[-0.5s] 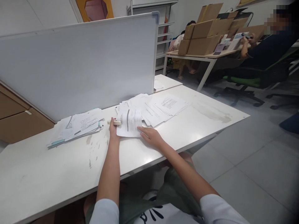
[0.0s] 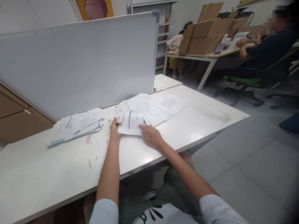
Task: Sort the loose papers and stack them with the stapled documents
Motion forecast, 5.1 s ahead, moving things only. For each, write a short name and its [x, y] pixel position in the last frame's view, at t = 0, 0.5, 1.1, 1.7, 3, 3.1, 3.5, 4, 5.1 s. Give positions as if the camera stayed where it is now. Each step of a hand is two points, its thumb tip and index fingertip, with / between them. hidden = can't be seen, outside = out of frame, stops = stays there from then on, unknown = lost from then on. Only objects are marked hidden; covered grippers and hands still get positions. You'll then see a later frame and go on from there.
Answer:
small cream stapler: [117, 121] [117, 122] [123, 124] [120, 124] stops
printed papers with dark stripe: [131, 123] [132, 124] [93, 80] [72, 128] stops
white papers with paragraph text: [170, 103] [170, 103] [170, 103] [170, 103] [178, 103] [178, 103] [178, 103] [177, 103] [151, 123]
right hand: [143, 131]/[139, 125] [144, 132]/[139, 128] [84, 114]/[97, 99] [82, 130]/[79, 128] [172, 112]/[180, 109] [173, 112]/[181, 108] [178, 111]/[183, 107] [173, 111]/[178, 106] [159, 134]/[154, 130]

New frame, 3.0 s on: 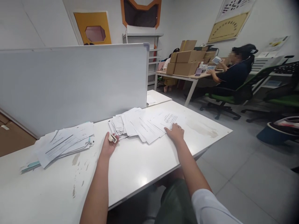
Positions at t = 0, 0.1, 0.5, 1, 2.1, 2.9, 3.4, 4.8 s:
white papers with paragraph text: [171, 119] [171, 119] [171, 119] [170, 118] [146, 139] [127, 166] [135, 172] [137, 176]
left hand: [109, 133]/[113, 133] [109, 132]/[113, 133] [109, 132]/[114, 133] [109, 133]/[113, 134] [110, 133]/[113, 135] [115, 133]/[115, 134] stops
right hand: [166, 127]/[173, 124] [167, 127]/[174, 123] [171, 127]/[175, 122] [166, 126]/[171, 121] [154, 152]/[149, 147] [130, 209]/[131, 173] [151, 187]/[154, 181] [139, 205]/[136, 213]

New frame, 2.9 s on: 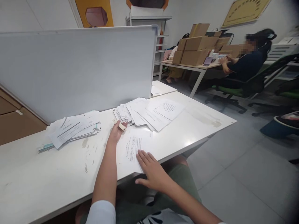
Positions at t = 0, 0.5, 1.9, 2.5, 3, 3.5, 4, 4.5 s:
small cream stapler: [122, 126] [122, 125] [122, 126] [122, 126] [118, 126] [120, 126] [124, 126] [130, 125]
white papers with paragraph text: [132, 149] [140, 154] [141, 156] [141, 157] [132, 134] [132, 132] [133, 130] [139, 128]
left hand: [120, 121]/[120, 122] [120, 119]/[121, 121] [121, 119]/[121, 122] [121, 120]/[121, 122] [116, 120]/[119, 123] [118, 120]/[118, 122] [122, 121]/[125, 121] [123, 120]/[129, 117]
right hand: [135, 182]/[135, 155] [154, 166]/[156, 162] [143, 178]/[140, 185] [142, 177]/[140, 175] [136, 147]/[136, 146] [136, 145]/[136, 143] [138, 140]/[137, 138] [144, 138]/[144, 133]

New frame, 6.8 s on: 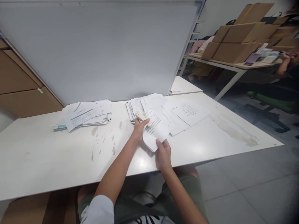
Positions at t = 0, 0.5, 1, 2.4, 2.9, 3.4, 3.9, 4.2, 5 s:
small cream stapler: [142, 117] [141, 117] [141, 117] [137, 120] stops
white papers with paragraph text: [156, 128] [155, 128] [156, 129] [93, 109] stops
white papers with short text lines: [189, 110] [189, 110] [189, 110] [189, 110] [189, 110] [194, 108] [195, 108] [182, 125] [174, 143]
left hand: [150, 120]/[144, 116] [149, 119]/[142, 117] [149, 121]/[142, 117] [142, 117]/[139, 116] [135, 115]/[135, 116] stops
right hand: [157, 139]/[158, 132] [157, 139]/[158, 132] [157, 140]/[157, 134] [103, 131]/[104, 128] [174, 116]/[182, 114] [187, 115]/[196, 112] [201, 115]/[200, 113] [190, 139]/[188, 130] [184, 162]/[180, 171]

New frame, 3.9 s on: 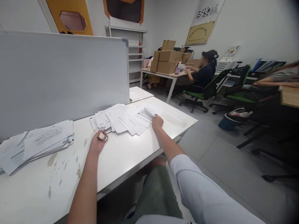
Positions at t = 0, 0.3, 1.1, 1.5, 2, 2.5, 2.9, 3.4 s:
white papers with short text lines: [149, 113] [140, 129] [135, 146] [138, 153] [135, 154] [119, 147] [115, 146] [115, 147]
left hand: [101, 131]/[102, 131] [102, 130]/[102, 130] [102, 130]/[103, 131] [102, 129]/[103, 131] [103, 129]/[103, 131] [94, 132]/[103, 135] [97, 133]/[101, 137] [106, 136]/[107, 132]
right hand: [155, 117]/[154, 116] [149, 138]/[146, 131] [146, 160]/[146, 169] [149, 168]/[150, 175] [147, 166]/[144, 163] [122, 169]/[122, 161] [119, 162]/[119, 156] [119, 163]/[118, 159]

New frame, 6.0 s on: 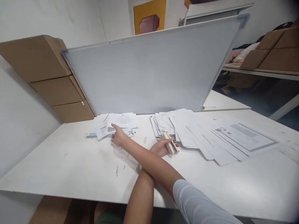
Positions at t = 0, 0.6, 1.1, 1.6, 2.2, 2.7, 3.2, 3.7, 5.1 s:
small cream stapler: [170, 144] [170, 138] [169, 138] [170, 138] [169, 141] [172, 140] [173, 140] [177, 145] [187, 152]
certificate papers with gray border: [245, 137] [252, 129] [254, 132] [267, 134] [253, 143] [215, 160] [207, 167] [201, 168] [208, 183]
left hand: [175, 140]/[173, 137] [171, 134]/[173, 132] [169, 133]/[170, 131] [170, 133]/[172, 132] [171, 135]/[171, 133] [174, 134]/[174, 134] [175, 134]/[174, 134] [188, 143]/[185, 139] [198, 156]/[195, 152]
right hand: [108, 124]/[108, 127] [215, 132]/[227, 124] [262, 141]/[254, 143] [249, 140]/[262, 140] [261, 158]/[256, 154] [247, 197]/[225, 178] [253, 204]/[230, 179] [245, 192]/[230, 179] [237, 207]/[217, 199]

